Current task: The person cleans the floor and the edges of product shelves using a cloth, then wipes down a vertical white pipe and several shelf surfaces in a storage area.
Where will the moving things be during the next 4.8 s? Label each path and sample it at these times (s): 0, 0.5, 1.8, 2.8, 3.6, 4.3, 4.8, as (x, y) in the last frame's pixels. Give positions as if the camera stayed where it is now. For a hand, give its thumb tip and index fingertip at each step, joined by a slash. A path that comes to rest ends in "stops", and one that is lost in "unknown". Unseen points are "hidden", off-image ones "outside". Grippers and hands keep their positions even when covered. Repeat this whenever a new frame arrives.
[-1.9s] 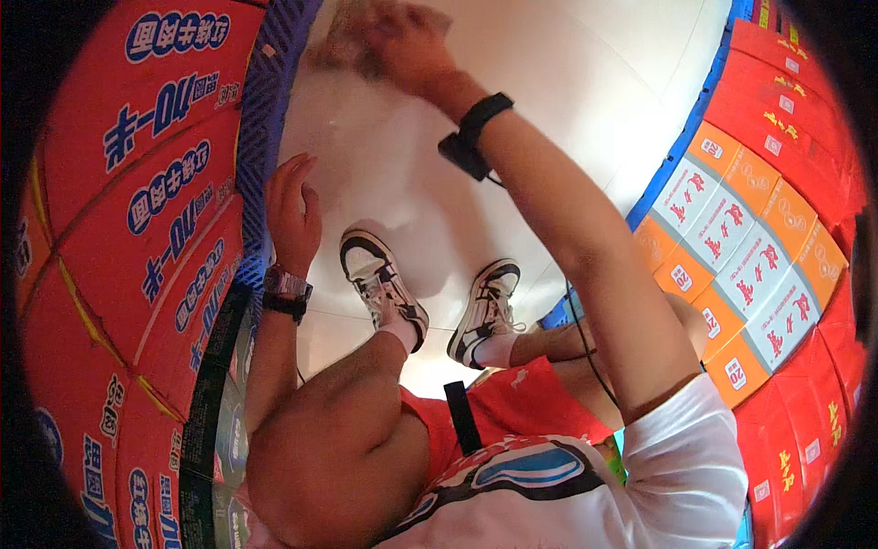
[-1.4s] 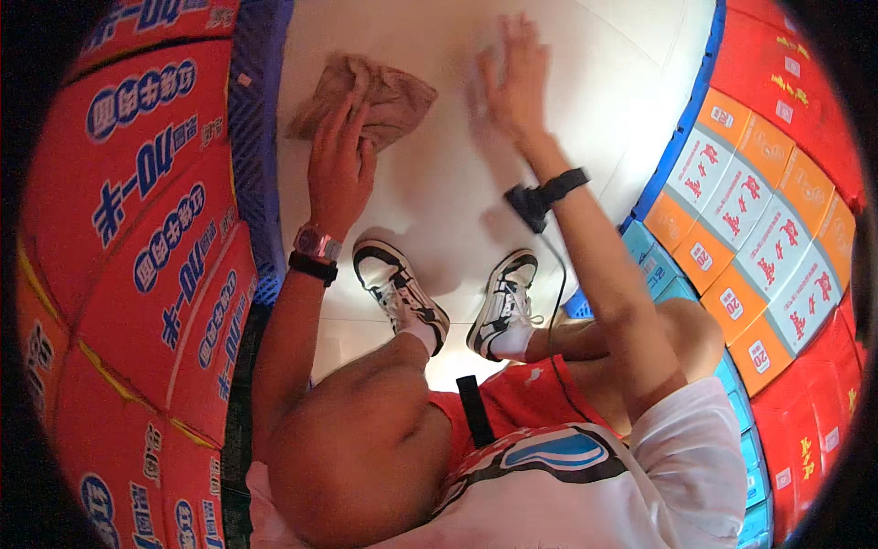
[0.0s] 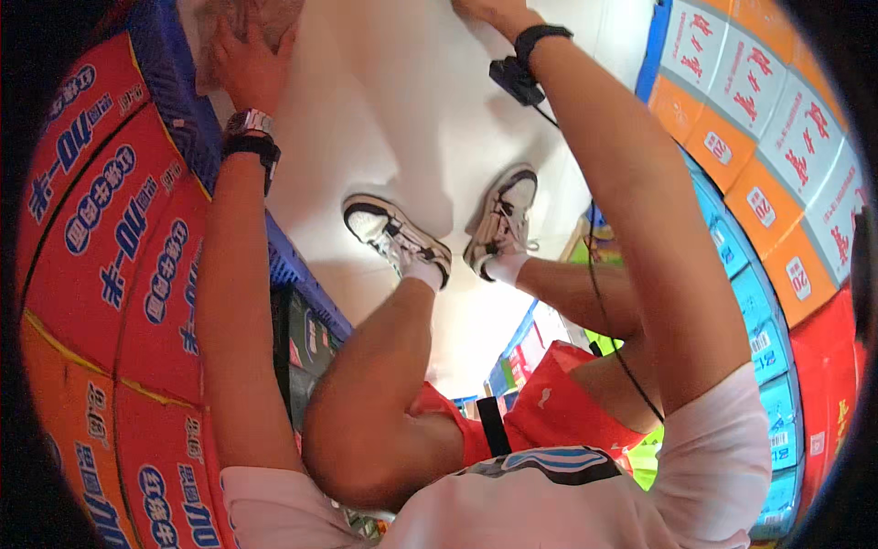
grey-pink cleaning cloth: (244, 27) (289, 173) (561, 241) hidden (574, 157) (574, 170) (541, 180)
left hand: (278, 21)/outside (302, 191)/(288, 181) (448, 286)/(443, 270) (409, 174)/(409, 144) (401, 177)/(402, 148) (398, 175)/(400, 147) (392, 179)/(395, 151)
right hand: outside (483, 94)/(496, 86) (556, 250)/(566, 230) (560, 101)/(578, 72) (555, 175)/(577, 151) (552, 199)/(570, 173) (517, 207)/(534, 179)

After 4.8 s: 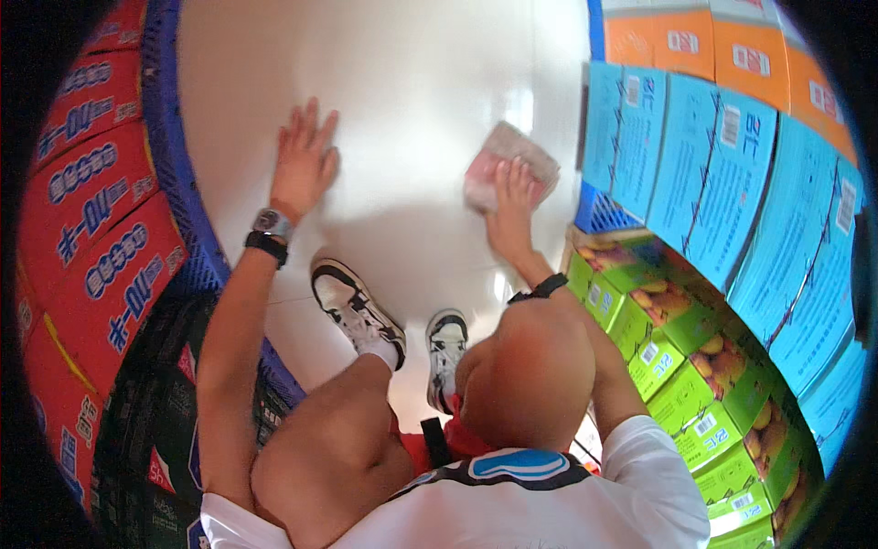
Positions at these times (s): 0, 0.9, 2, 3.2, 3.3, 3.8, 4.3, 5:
grey-pink cleaning cloth: (510, 167) (299, 237) (261, 237) (257, 244) (266, 246) (230, 163) (223, 130) (271, 264)
left hand: (330, 151)/(333, 114) (256, 222)/(242, 188) (267, 298)/(265, 279) (285, 249)/(250, 237) (296, 257)/(259, 246) (258, 172)/(221, 152) (239, 127)/(205, 107) (298, 283)/(262, 268)
right hand: (487, 209)/(500, 161) (295, 252)/(275, 242) (285, 269)/(267, 261) (352, 93)/(347, 56) (370, 79)/(368, 41) (368, 87)/(361, 47) (373, 86)/(367, 47) (367, 81)/(359, 44)

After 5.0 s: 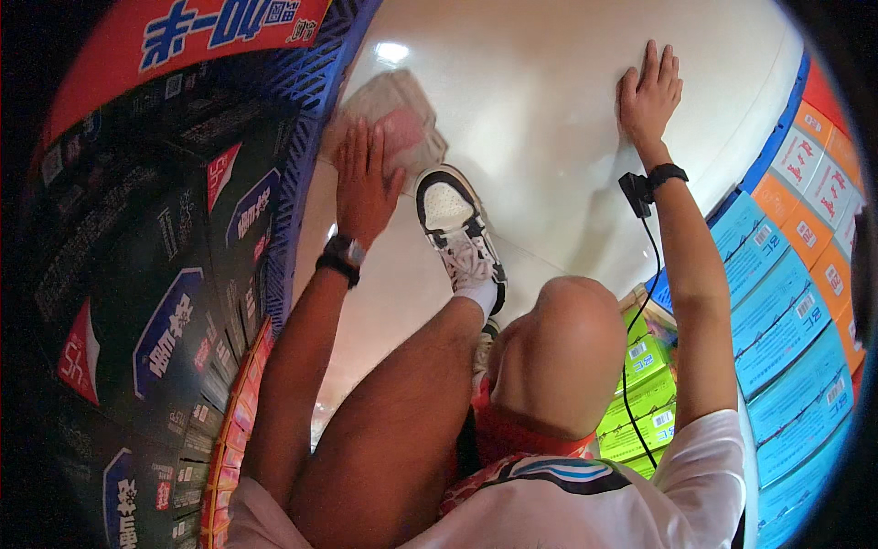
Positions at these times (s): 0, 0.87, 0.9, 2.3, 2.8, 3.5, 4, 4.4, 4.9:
grey-pink cleaning cloth: (388, 128) (436, 11) outside (349, 210) (370, 141) (429, 192) (460, 102) (475, 65) (471, 197)
left hand: (399, 168)/(378, 124) (453, 48)/outside (461, 30)/outside (358, 254)/(354, 221) (365, 172)/(366, 131) (427, 247)/(444, 212) (480, 129)/(473, 76) (498, 102)/(485, 42) (462, 235)/(477, 200)
right hand: (631, 65)/(651, 37) (626, 69)/(646, 39) (626, 69)/(645, 39) (622, 159)/(651, 142) (622, 161)/(656, 147) (629, 166)/(658, 151) (631, 166)/(662, 152) (629, 167)/(661, 153) (607, 159)/(635, 138)

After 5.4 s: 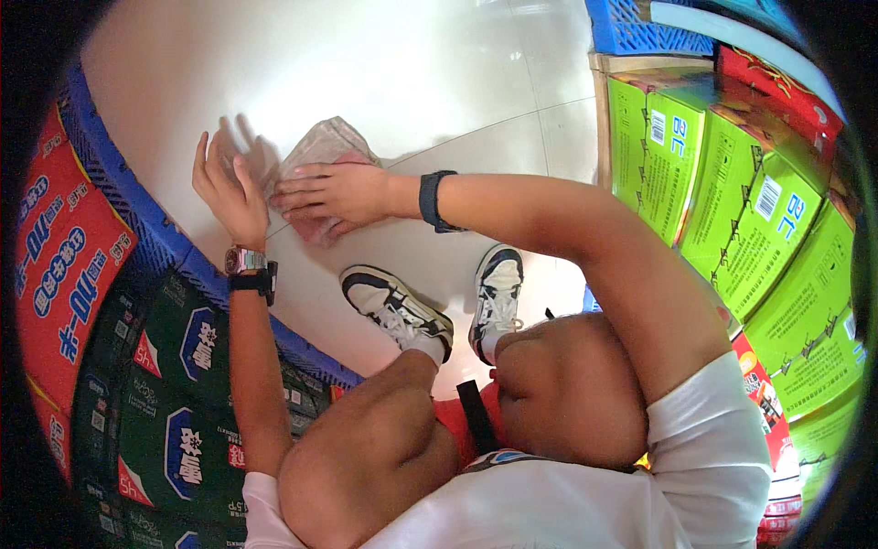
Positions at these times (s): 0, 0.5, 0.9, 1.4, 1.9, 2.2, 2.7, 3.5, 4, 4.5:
grey-pink cleaning cloth: (329, 173) (495, 26) (537, 175) (524, 95) (534, 124) (435, 83) outside outside outside (344, 28)
left hand: (237, 153)/(218, 132) (272, 113)/(252, 82) (270, 114)/(251, 83) (270, 112)/(250, 82) (272, 114)/(252, 81) (271, 117)/(251, 84) (273, 122)/(253, 86) (278, 113)/(257, 78) (280, 121)/(257, 85) (273, 124)/(252, 88)
right hand: (333, 239)/(286, 218) (457, 54)/(441, 13) (511, 207)/(505, 167) (495, 126)/(482, 89) (502, 156)/(500, 113) (402, 130)/(379, 92) outside outside outside (337, 76)/(296, 76)

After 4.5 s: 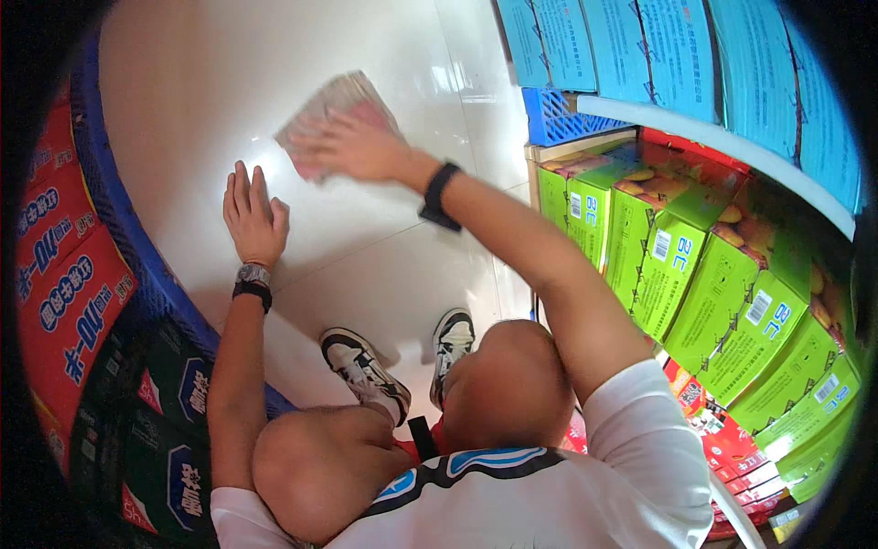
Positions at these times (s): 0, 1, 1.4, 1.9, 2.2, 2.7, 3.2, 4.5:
grey-pink cleaning cloth: (339, 124) (403, 113) (472, 160) (493, 279) (484, 218) (495, 250) (488, 237) (476, 253)
right hand: (329, 165)/(297, 161) (387, 154)/(379, 137) (447, 178)/(458, 142) (479, 297)/(484, 275) (486, 231)/(489, 209) (497, 256)/(492, 243) (491, 243)/(484, 231) (484, 252)/(475, 240)

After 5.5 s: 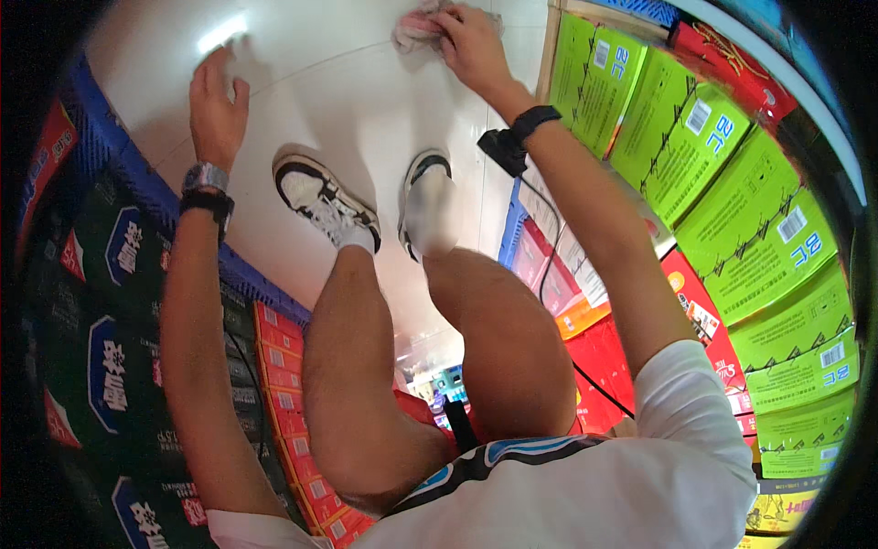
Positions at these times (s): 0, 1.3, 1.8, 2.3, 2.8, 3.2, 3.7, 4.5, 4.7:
grey-pink cleaning cloth: (436, 27) (643, 437) (594, 458) (581, 444) (605, 463) (661, 508) (672, 525) (679, 525) (667, 534)
left hand: (236, 74)/(226, 45) outside/(609, 538) outside outside/(557, 542) (653, 491)/(656, 482) (672, 522)/(679, 517) (671, 545)/(674, 544) (701, 520)/(704, 516) (682, 531)/(694, 526)
right hand: (441, 42)/(432, 26) (636, 444)/(647, 432) (592, 463)/(604, 449) (586, 446)/(597, 432) (605, 462)/(614, 456) (654, 513)/(665, 500) (672, 508)/(681, 496) (667, 525)/(671, 518) (662, 540)/(666, 533)

